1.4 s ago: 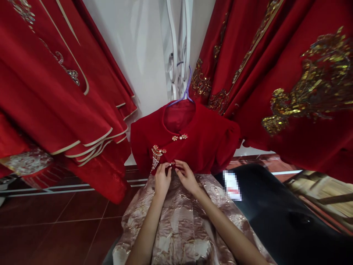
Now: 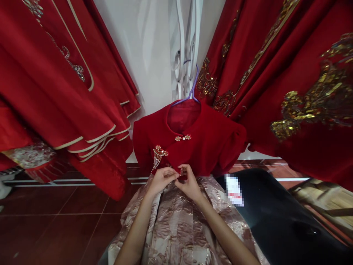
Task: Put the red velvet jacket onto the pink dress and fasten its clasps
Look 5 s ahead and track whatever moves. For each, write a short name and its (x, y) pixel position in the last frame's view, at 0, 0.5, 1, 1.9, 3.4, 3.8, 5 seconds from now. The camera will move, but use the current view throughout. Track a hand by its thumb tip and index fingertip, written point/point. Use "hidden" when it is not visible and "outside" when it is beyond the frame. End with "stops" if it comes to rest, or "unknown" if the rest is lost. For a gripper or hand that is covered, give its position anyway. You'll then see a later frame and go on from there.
red velvet jacket: (186, 147) (187, 146) (187, 145) (191, 147) (195, 139) hidden (143, 174)
pink brocade dress: (179, 221) (179, 221) (179, 221) (179, 221) (179, 221) (190, 208) (184, 205)
left hand: (180, 176)/(178, 175) (162, 151)/(163, 149) (173, 147)/(174, 154) (188, 139)/(188, 140) unknown
right hand: (177, 178)/(179, 168) (180, 179)/(180, 173) (182, 180)/(187, 181) (188, 176)/(190, 181) (246, 115)/(236, 138) (242, 135)/(245, 140) (249, 139)/(245, 136)

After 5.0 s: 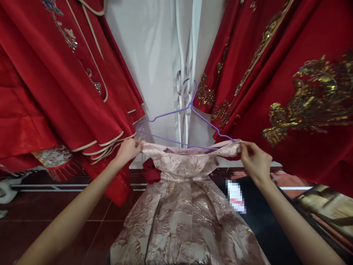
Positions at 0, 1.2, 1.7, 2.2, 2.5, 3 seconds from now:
pink brocade dress: (185, 206) (188, 209) (188, 210) (190, 212) (188, 210) (186, 207)
left hand: (144, 142)/(142, 148) (191, 158)/(188, 161) (195, 159)/(191, 163) (202, 160)/(200, 164) (186, 148)/(188, 150) (141, 137)/(143, 140)
right hand: (244, 144)/(241, 141) (252, 137)/(246, 134) (251, 135)/(249, 134) (238, 125)/(235, 125) (227, 130)/(224, 130) (225, 127)/(225, 130)

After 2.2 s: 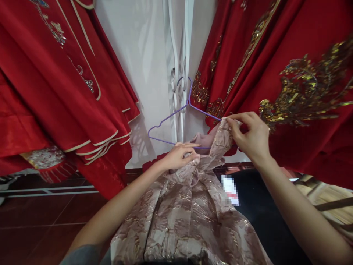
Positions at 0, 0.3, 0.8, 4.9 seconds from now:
red velvet jacket: (154, 162) (154, 162) (154, 162) (186, 143)
pink brocade dress: (186, 206) (185, 205) (182, 203) (184, 196)
left hand: (197, 156)/(195, 160) (181, 144)/(183, 147) (136, 135)/(138, 139) (154, 140)/(154, 139)
right hand: (230, 121)/(227, 121) (220, 126)/(218, 126) (218, 124)/(218, 127) unknown

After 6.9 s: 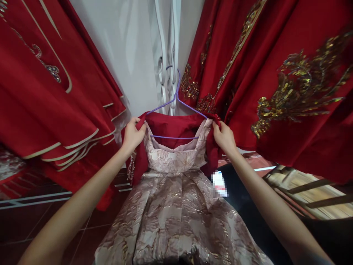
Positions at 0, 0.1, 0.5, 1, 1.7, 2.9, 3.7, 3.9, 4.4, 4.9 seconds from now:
red velvet jacket: (174, 129) (173, 128) (171, 130) (170, 132) (174, 133) (173, 144) (174, 147) (174, 147) (175, 141) (172, 144)
left hand: (147, 125)/(142, 127) (157, 123)/(153, 125) (149, 123)/(141, 128) (151, 126)/(148, 132) (160, 139)/(157, 134) (173, 139)/(172, 136) (172, 139)/(174, 138) (175, 139)/(175, 138) (173, 141)/(178, 141) (153, 151)/(162, 150)
right hand: (212, 122)/(212, 129) (197, 126)/(196, 133) (192, 141)/(198, 138) (175, 136)/(178, 137) (184, 140)/(180, 132) (177, 135)/(175, 132) (176, 137)/(176, 131) (176, 138)/(177, 129) (198, 149)/(200, 147) (166, 163)/(164, 154)

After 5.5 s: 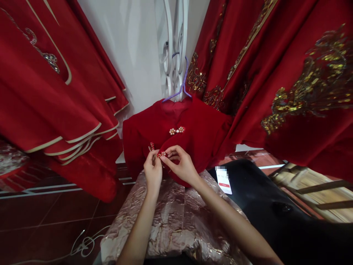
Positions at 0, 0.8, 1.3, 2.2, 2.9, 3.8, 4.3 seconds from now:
left hand: (160, 154)/(161, 152) (158, 154)/(153, 151) (153, 149)/(151, 147) (156, 149)/(154, 146) (156, 150)/(153, 147) (164, 168)/(160, 167) (165, 164)/(161, 166)
right hand: (163, 159)/(166, 154) (172, 154)/(173, 150) (161, 149)/(163, 146) (161, 147)/(159, 145) (158, 146)/(158, 145) (166, 165)/(167, 163) (173, 161)/(174, 159)

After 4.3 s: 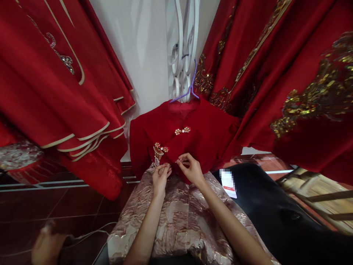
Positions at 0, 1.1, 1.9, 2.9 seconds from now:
right hand: (178, 161)/(179, 159) (173, 165)/(166, 162) stops

